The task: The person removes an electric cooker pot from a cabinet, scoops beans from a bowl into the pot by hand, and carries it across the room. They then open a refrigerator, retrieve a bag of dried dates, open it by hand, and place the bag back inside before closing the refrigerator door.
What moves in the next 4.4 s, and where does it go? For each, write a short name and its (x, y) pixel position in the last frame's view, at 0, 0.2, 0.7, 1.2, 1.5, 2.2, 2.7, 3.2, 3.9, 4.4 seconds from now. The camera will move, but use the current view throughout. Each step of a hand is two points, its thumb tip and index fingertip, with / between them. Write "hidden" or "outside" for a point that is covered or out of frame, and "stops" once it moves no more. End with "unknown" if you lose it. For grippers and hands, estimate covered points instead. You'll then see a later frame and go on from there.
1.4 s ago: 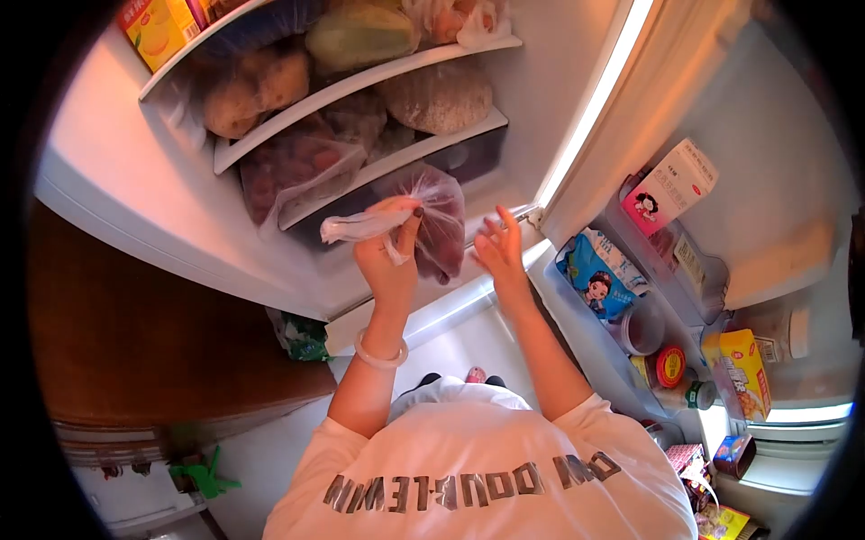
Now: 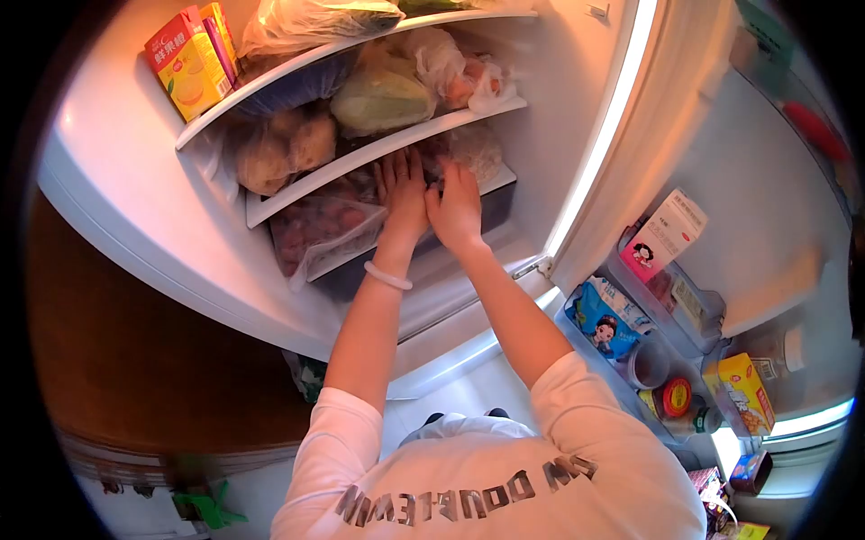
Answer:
clear plastic bag of dried dates: (430, 169) (433, 172) (424, 175) (415, 178) stops
white refrigerator door with shelves: (737, 270) (737, 270) (737, 270) (737, 270) (737, 270) (737, 270) (732, 274) (736, 284) (707, 327) (621, 470)
left hand: (430, 186)/(412, 148) (436, 197)/(412, 155) (454, 236)/(427, 186) (408, 272)/(389, 223) (426, 274)/(436, 237) (615, 426)/(649, 424) (632, 438)/(666, 427) (611, 455)/(653, 438) (523, 469)/(568, 458) (430, 461)/(439, 438)
right hand: (434, 186)/(446, 158) (444, 196)/(454, 174) (351, 132)/(373, 105) (374, 171)/(377, 161) (445, 304)/(446, 298) (570, 464)/(615, 463) (630, 460)/(676, 445) (615, 475)/(660, 458) (519, 512)/(553, 500) outside

